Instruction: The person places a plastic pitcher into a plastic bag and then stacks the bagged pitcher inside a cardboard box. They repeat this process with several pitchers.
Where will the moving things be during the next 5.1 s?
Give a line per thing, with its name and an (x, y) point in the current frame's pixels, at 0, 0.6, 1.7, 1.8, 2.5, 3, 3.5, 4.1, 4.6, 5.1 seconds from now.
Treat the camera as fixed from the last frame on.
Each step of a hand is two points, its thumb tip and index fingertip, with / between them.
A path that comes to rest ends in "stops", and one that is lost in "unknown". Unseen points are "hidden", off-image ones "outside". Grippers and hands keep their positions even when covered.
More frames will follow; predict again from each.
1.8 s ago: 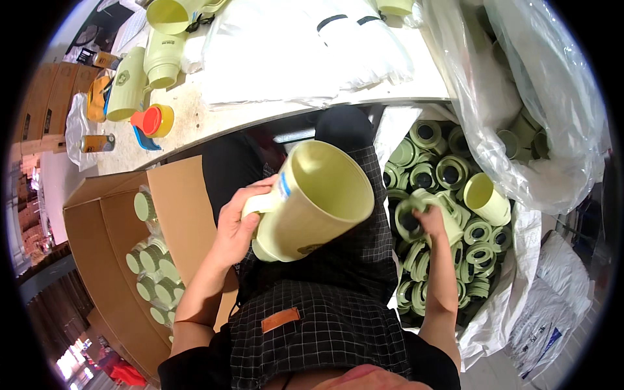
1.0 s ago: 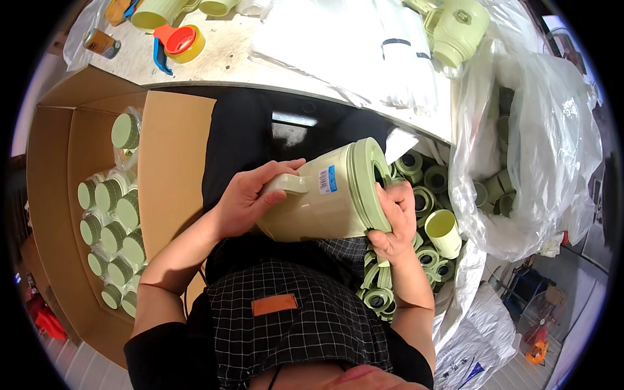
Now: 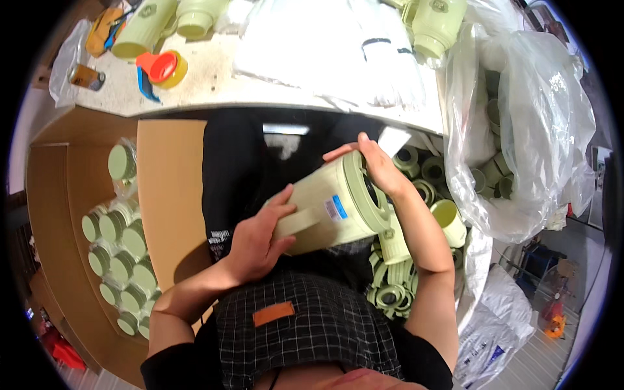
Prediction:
light green plastic pitcher: (320, 208) (345, 164) (356, 166) (356, 166) (245, 163) (106, 184) (100, 184) stops
green ring-shaped pitcher base: (368, 190) (385, 147) (392, 141) (392, 141) (248, 108) hidden hidden hidden hidden hidden
clear plastic bag: hidden (315, 87) (375, 112) (365, 104) (259, 149) (112, 184) hidden hidden (103, 199) (103, 199)
light green plastic pitcher: (393, 242) (393, 242) (393, 242) (393, 242) (393, 242) (393, 242) (396, 233) (420, 216) (316, 185) (299, 183)
left hand: (287, 228)/(291, 204) (310, 83)/(305, 82) (360, 91)/(363, 106) (333, 73)/(334, 92) (227, 227)/(220, 205) (112, 195)/(119, 201) (104, 202)/(95, 198) (434, 203)/(463, 188) (254, 158)/(260, 167) (233, 167)/(242, 170)
right hand: (358, 132)/(330, 159) (347, 127)/(331, 137) (365, 116)/(368, 105) (384, 117)/(389, 110) (275, 241)/(268, 208) (242, 251)/(221, 224) (405, 242)/(417, 248) (456, 226)/(452, 225) (491, 174)/(486, 171) (400, 187)/(402, 147)

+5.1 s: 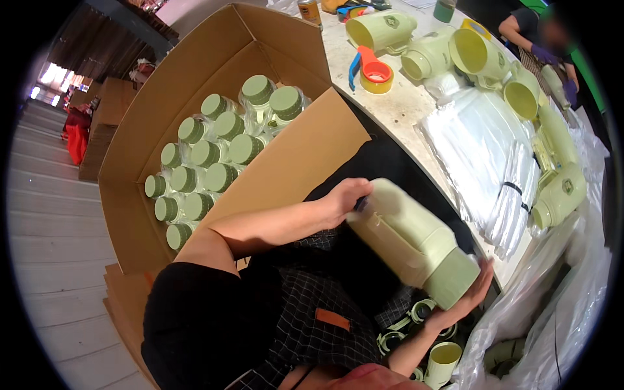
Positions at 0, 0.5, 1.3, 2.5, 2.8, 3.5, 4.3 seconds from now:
light green plastic pitcher: (405, 235) (417, 228) (411, 262) (406, 265) (408, 264) (415, 254) (413, 258)
green pitcher cap: (451, 279) (427, 272) (374, 255) (365, 230) (377, 231) hidden hidden
green ring-shaped pitcher base: hidden hidden (466, 304) (443, 284) (442, 281) (443, 272) (438, 270)
left hand: (373, 184)/(376, 192) (412, 214)/(414, 199) (402, 237)/(406, 228) (368, 266)/(393, 254) (374, 262)/(393, 251) (454, 204)/(461, 206) (486, 173)/(478, 170)
right hand: (464, 291)/(483, 268) (382, 288)/(393, 277) (445, 310)/(464, 305) (486, 232)/(452, 239) (467, 223)/(428, 237) (455, 219)/(437, 225) (455, 216)/(442, 219)

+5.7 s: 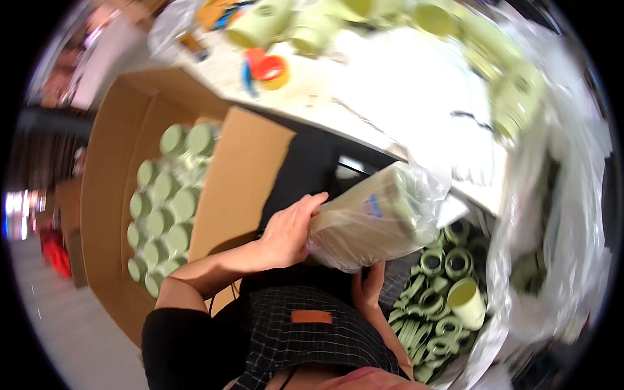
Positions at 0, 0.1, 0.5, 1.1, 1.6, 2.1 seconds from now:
light green plastic pitcher: (369, 218) (347, 202) (136, 136) (160, 135) stops
green pitcher cap: hidden hidden (138, 143) (154, 129) stops
green ring-shaped pitcher base: (411, 202) (382, 170) hidden hidden hidden hidden
clear plastic bag: (380, 214) (350, 198) (136, 127) (162, 140) stops
large open cardboard box: (175, 190) (175, 190) (175, 190) (158, 221) (145, 271) (109, 247)
left hand: (316, 235)/(328, 198) (296, 237)/(299, 211) (140, 164)/(140, 158) (252, 220)/(255, 198) (228, 248)/(224, 218) (192, 179)/(190, 175)
right hand: (356, 262)/(366, 243) (329, 261)/(340, 235) (209, 253)/(185, 207) (366, 260)/(365, 250) (381, 224)/(376, 208) (336, 158)/(335, 160)

